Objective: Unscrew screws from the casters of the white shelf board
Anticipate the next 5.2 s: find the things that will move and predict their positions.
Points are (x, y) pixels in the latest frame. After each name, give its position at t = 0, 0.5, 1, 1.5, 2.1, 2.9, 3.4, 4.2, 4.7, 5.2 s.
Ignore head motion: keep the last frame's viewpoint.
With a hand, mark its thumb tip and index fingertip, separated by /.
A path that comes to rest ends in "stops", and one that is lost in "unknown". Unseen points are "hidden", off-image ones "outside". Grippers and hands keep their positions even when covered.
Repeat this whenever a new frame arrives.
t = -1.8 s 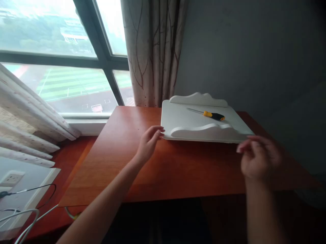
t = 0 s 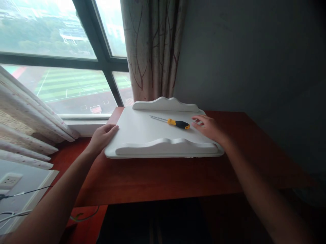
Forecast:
white shelf board with casters: (163, 131) (163, 131) (163, 131) (163, 131) (163, 131) (165, 124) (164, 131) (166, 134) (164, 132) (164, 132)
yellow and black screwdriver: (172, 122) (202, 117) (223, 141) (223, 144) (224, 151) (224, 151) hidden hidden hidden hidden
left hand: (120, 128)/(119, 129) (119, 129)/(118, 130) (119, 129)/(118, 130) (119, 129)/(119, 130) (117, 125)/(118, 131) (118, 123)/(112, 125) (99, 124)/(104, 117) (105, 132)/(113, 122) (91, 130)/(91, 121) (161, 178)/(173, 168)
right hand: (193, 123)/(191, 119) (206, 124)/(206, 122) (226, 147)/(228, 148) (223, 150)/(225, 150) (221, 134)/(220, 137) (214, 123)/(213, 125) (224, 129)/(220, 121) (218, 132)/(213, 121) (229, 143)/(228, 131) (226, 147)/(228, 139)

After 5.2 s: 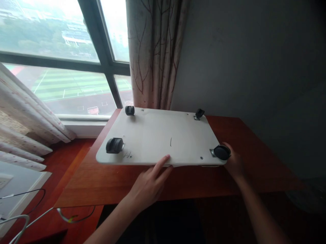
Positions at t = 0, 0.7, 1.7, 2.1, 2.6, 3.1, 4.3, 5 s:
yellow and black screwdriver: hidden (251, 130) (229, 134) (225, 134) (217, 133) (213, 134) (219, 133) (223, 134)
small dark screw: (201, 158) (201, 158) (201, 158) (199, 150) (197, 150) (196, 151) (196, 151) (199, 150)
left hand: (158, 179)/(170, 169) (165, 171)/(174, 161) stops
right hand: (221, 151)/(223, 143) (278, 114)/(279, 108) (242, 112)/(241, 112) (238, 113)/(236, 111) (235, 113)/(235, 106) (245, 105)/(234, 111) (254, 106)/(241, 111) (261, 110)/(245, 116)

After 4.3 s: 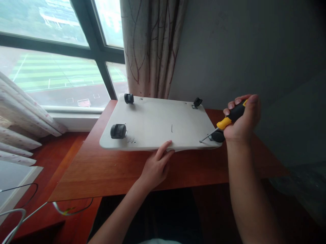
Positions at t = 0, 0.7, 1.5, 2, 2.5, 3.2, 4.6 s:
right hand: (258, 96)/(244, 102) (265, 100)/(246, 107) (265, 100)/(230, 106) (266, 102)/(234, 106) (262, 98)/(236, 106) (249, 100)/(241, 104) (243, 102)/(240, 99)

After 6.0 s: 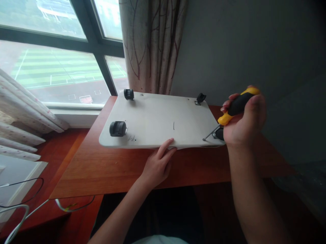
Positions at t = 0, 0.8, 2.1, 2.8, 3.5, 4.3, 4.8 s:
yellow and black screwdriver: (225, 119) (233, 120) (228, 121) (226, 120) (228, 121) (225, 118) (232, 120)
left hand: (166, 160)/(177, 150) (166, 160)/(176, 151) (166, 160)/(176, 151) (167, 160)/(177, 151) (167, 160)/(177, 151) (195, 145)/(199, 137) (214, 134)/(213, 135)
right hand: (263, 95)/(250, 90) (285, 98)/(261, 94) (265, 99)/(256, 93) (245, 99)/(254, 91) (268, 100)/(252, 94) (255, 101)/(250, 93) (266, 100)/(252, 92)

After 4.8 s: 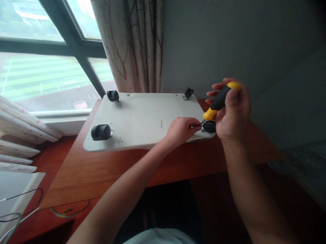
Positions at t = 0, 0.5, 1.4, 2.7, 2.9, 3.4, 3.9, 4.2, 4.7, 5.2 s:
yellow and black screwdriver: (210, 113) (215, 114) (222, 121) (220, 122) (220, 122) (220, 123) (219, 124) (222, 128) (213, 136) (210, 135)
small dark screw: (192, 134) (193, 134) hidden hidden hidden hidden (196, 127) (180, 141) (157, 160) (157, 159)
left hand: (200, 128)/(200, 129) (190, 134)/(194, 128) (194, 130)/(191, 133) (196, 133)/(192, 130) (195, 132)/(190, 133) (197, 132)/(189, 132) (197, 124)/(195, 124) (177, 151)/(175, 151) (152, 157)/(154, 157) (146, 160)/(147, 156)
right hand: (238, 90)/(226, 83) (227, 88)/(228, 79) (237, 98)/(238, 88) (232, 99)/(233, 92) (232, 99)/(233, 92) (231, 99)/(231, 93) (230, 102)/(231, 95) (237, 107)/(235, 100) (225, 113)/(219, 112) (220, 114)/(215, 112)

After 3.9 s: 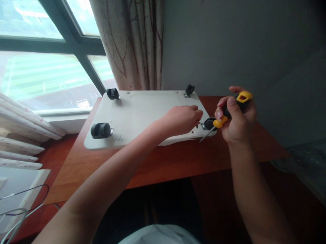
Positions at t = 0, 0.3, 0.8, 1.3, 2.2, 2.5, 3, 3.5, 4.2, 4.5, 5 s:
yellow and black screwdriver: (221, 122) (224, 126) (214, 134) (211, 133) (197, 129) (196, 129) (198, 127) (204, 102) (193, 71) stops
small dark screw: (197, 125) (180, 139) (157, 158) stops
left hand: (198, 122)/(196, 122) (178, 149)/(175, 149) (153, 155)/(155, 155) (147, 158)/(148, 154) (148, 144)/(148, 145) (151, 147)/(151, 144) (152, 156)/(158, 158) (150, 154)/(157, 148) (139, 146)/(144, 137) stops
right hand: (233, 99)/(234, 92) (240, 104)/(238, 97) (227, 111)/(220, 109) (221, 112)/(217, 109) (203, 108)/(202, 106) (201, 109)/(199, 106) (204, 106)/(203, 104) (214, 80)/(216, 83) (196, 57)/(203, 54) (194, 57)/(202, 52) (193, 57)/(201, 53)

